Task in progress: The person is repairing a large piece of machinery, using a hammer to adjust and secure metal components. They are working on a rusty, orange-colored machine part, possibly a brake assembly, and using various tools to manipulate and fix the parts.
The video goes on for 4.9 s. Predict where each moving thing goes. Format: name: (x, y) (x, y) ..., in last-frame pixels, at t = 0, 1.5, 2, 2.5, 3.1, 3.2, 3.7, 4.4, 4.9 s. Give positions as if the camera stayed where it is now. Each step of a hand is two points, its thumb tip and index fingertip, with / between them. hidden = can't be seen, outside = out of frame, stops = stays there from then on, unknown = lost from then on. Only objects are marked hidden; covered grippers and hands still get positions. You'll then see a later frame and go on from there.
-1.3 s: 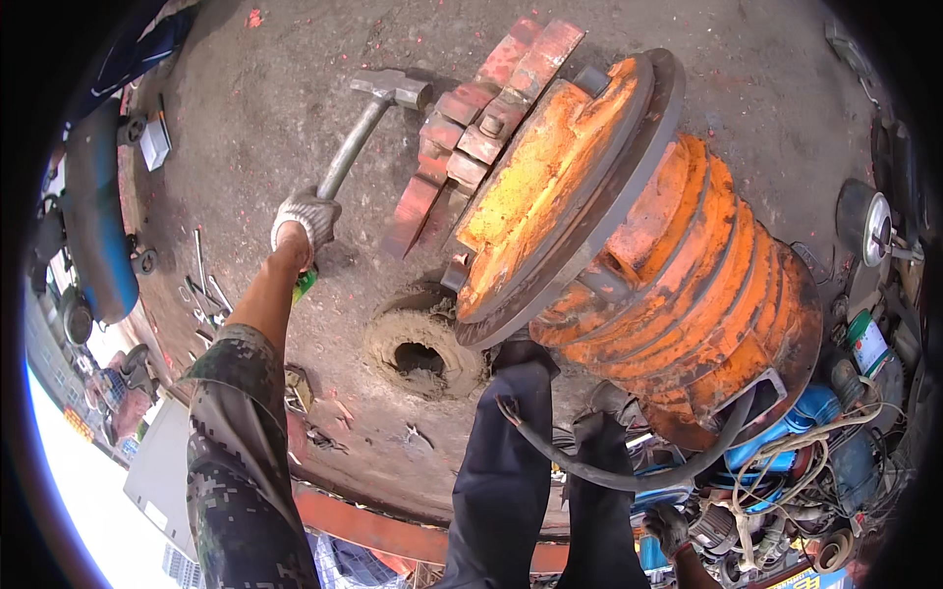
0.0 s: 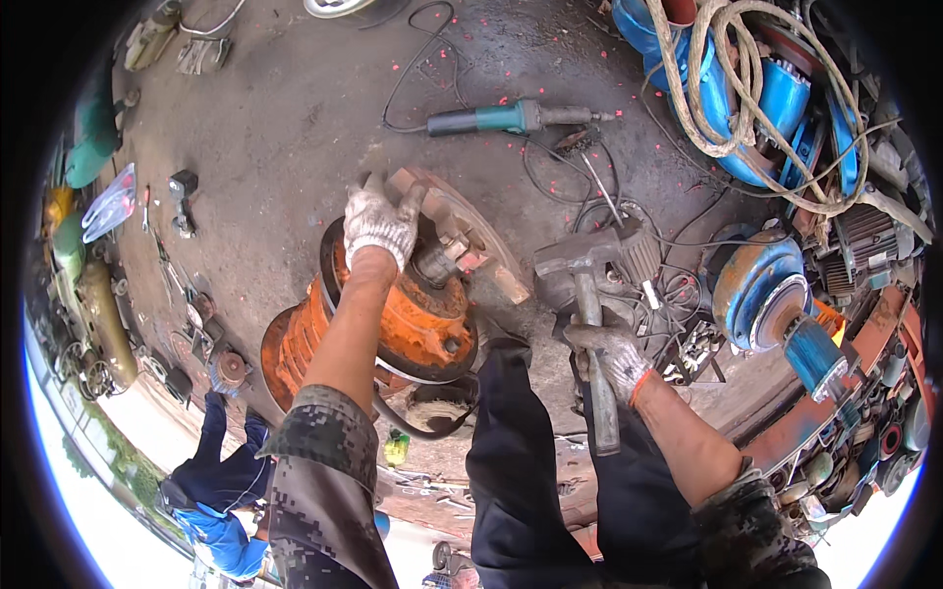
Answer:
steel sledgehammer: (588, 302) (525, 259) (524, 254) (521, 258) (521, 258) (523, 254) (525, 253) (518, 240) (510, 247)
orange ribbed motor: (386, 327) (387, 332) (388, 335) (384, 337) (366, 343) (367, 342) (370, 345) (373, 349) (368, 337)
rusty semicircular eccentric weight: (464, 236) (443, 224) stops
left hand: (416, 189)/(381, 174) (412, 172)/(395, 167) (415, 173)/(397, 172) (413, 166)/(395, 169) (412, 259)/(408, 252) (398, 231)/(397, 233) (396, 264)/(397, 254) (383, 258)/(384, 251) (410, 210)/(393, 210)
right hand: (569, 332)/(576, 325) (518, 293)/(524, 291) (519, 286)/(522, 287) (512, 292)/(521, 284) (514, 288)/(518, 281) (515, 286)/(519, 278) (516, 284)/(519, 280) (506, 273)/(524, 266) (496, 277)/(514, 273)

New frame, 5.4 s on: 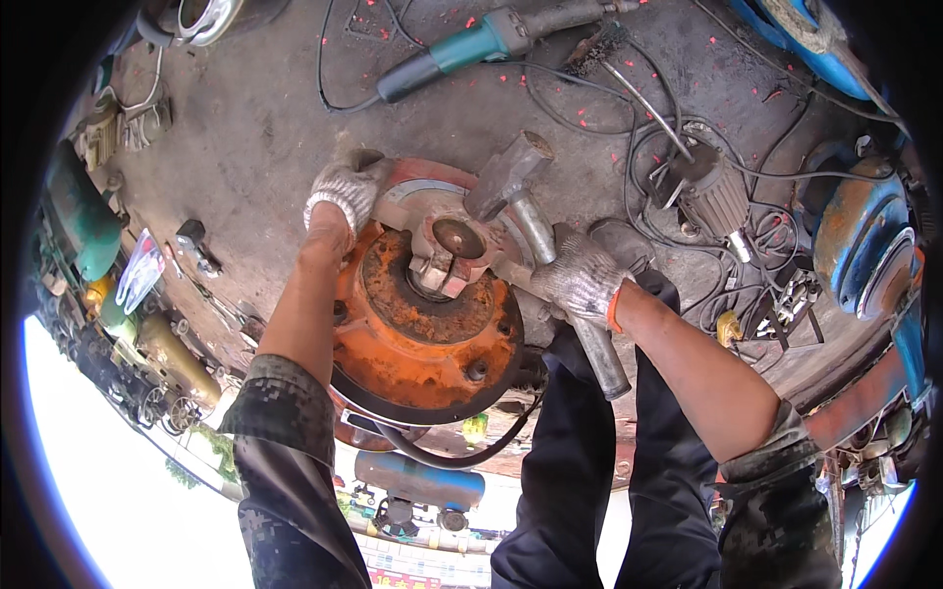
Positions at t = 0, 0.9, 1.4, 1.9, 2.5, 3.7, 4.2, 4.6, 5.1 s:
steel sledgehammer: (533, 230) (527, 233) (531, 224) (521, 229) (528, 223) (589, 174) (571, 195) (486, 154) (287, 144)
orange ribbed motor: (421, 346) (417, 349) (420, 347) (423, 350) (423, 343) (402, 341) (357, 363) (362, 365) (362, 355)
rusty semicircular eccentric weight: (439, 211) (435, 218) (437, 215) (438, 219) (439, 214) (471, 230) (449, 228) stops
left hand: (388, 161)/(379, 159) (382, 165)/(380, 163) (379, 164)/(377, 162) (376, 170)/(373, 167) (369, 169)/(363, 167) (366, 187)/(354, 170) (333, 300)/(317, 280) (330, 299)/(303, 279) (338, 307)/(313, 281)
right hand: (515, 276)/(549, 262) (509, 270)/(546, 240) (514, 271)/(547, 247) (505, 267)/(539, 239) (508, 263)/(536, 253) (604, 207)/(612, 196) (596, 230)/(609, 231) (558, 181)/(572, 155) (320, 150)/(340, 127)

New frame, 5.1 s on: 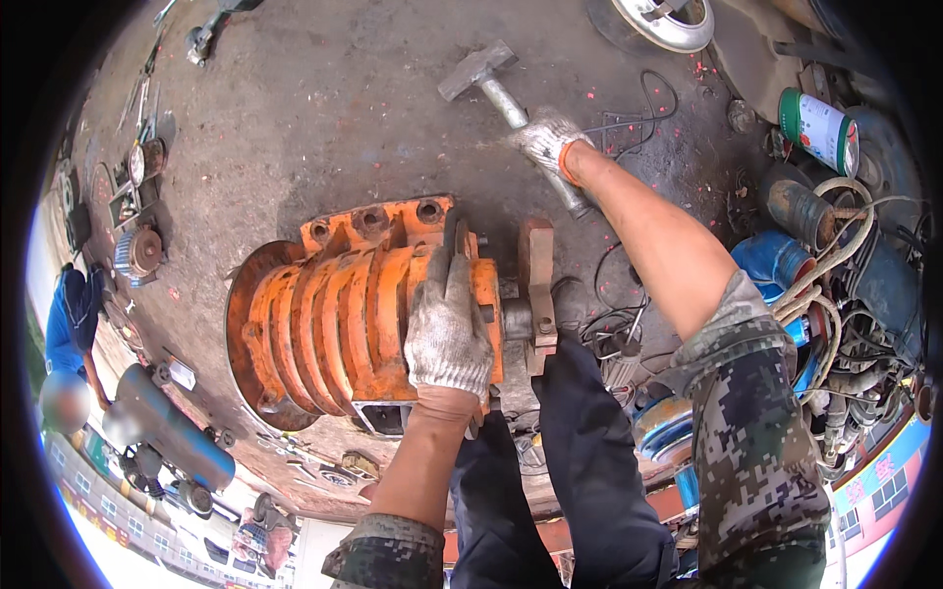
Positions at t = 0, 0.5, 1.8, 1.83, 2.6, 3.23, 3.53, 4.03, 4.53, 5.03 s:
steel sledgehammer: (505, 103) (481, 133) stops
orange ribbed motor: (361, 324) (355, 329) (355, 329) (355, 329) (355, 329) (369, 347) (375, 321) (368, 305) (382, 306) (384, 314)
rusty semicircular eccentric weight: (539, 292) (539, 291) (541, 277) (541, 275) (558, 275) (562, 326) (581, 307) (583, 304) (603, 319) (597, 328)
left hand: (465, 296)/(462, 252) (465, 302)/(464, 257) (565, 217)/(521, 215) (564, 218)/(526, 217) (578, 310)/(558, 263) (576, 399)/(538, 374) (532, 348)/(539, 339) (539, 327)/(541, 312) (562, 336)/(565, 316) (561, 340)/(564, 312)
right hand: (511, 142)/(525, 141) (503, 215)/(505, 228) (531, 377)/(541, 364) (530, 383)/(541, 371) (547, 430)/(563, 418) (552, 330)/(550, 321) (566, 333)/(554, 321) (578, 316)/(565, 309) (594, 295)/(574, 302) (596, 300)/(577, 305)

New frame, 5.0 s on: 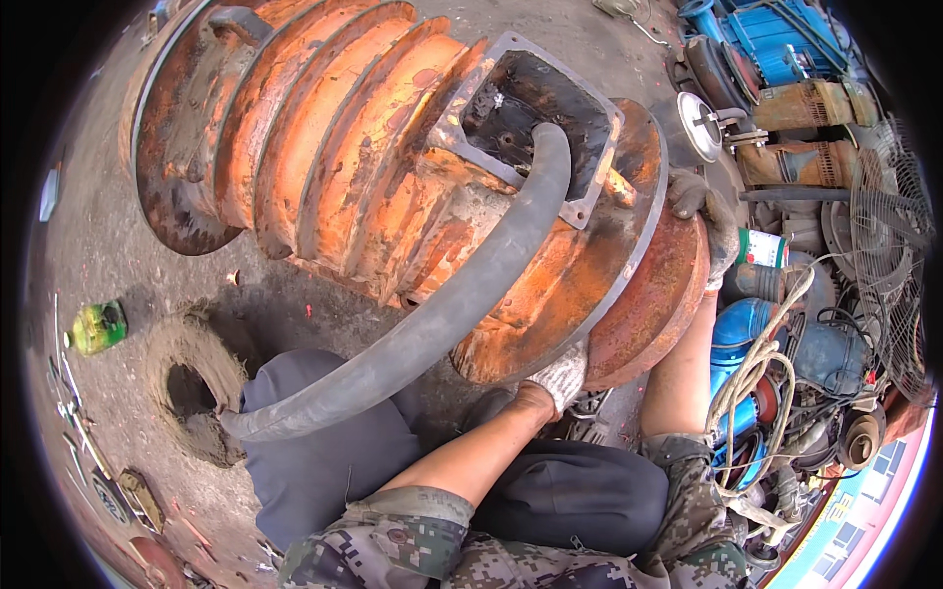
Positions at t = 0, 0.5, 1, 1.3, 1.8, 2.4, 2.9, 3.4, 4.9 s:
steel sledgehammer: (586, 111) (586, 111) (586, 111) (586, 111) (586, 111) (569, 103) (614, 148) (704, 301) (615, 331)
orange ribbed motor: (398, 177) (393, 179) (393, 180) (404, 173) (419, 155) (413, 158) (394, 160) (401, 156) (407, 142)
rusty semicircular eccentric weight: (657, 294) (661, 285) (669, 296) (663, 287) (652, 275) (643, 279) (633, 272) (642, 272) (598, 249)
left hand: (567, 354)/(576, 321) (614, 297)/(594, 268) (584, 344)/(589, 316) (615, 344)/(593, 304) (623, 376)/(605, 298) (619, 384)/(593, 308) (623, 389)/(601, 302) (609, 377)/(603, 293) (583, 361)/(582, 308)
right hand: (714, 196)/(687, 212) (710, 197)/(683, 213) (713, 200)/(684, 216) (713, 204)/(681, 211) (706, 199)/(676, 198) (555, 170)/(568, 165) (635, 194)/(630, 191) (685, 317)/(677, 295) (597, 351)/(599, 333)

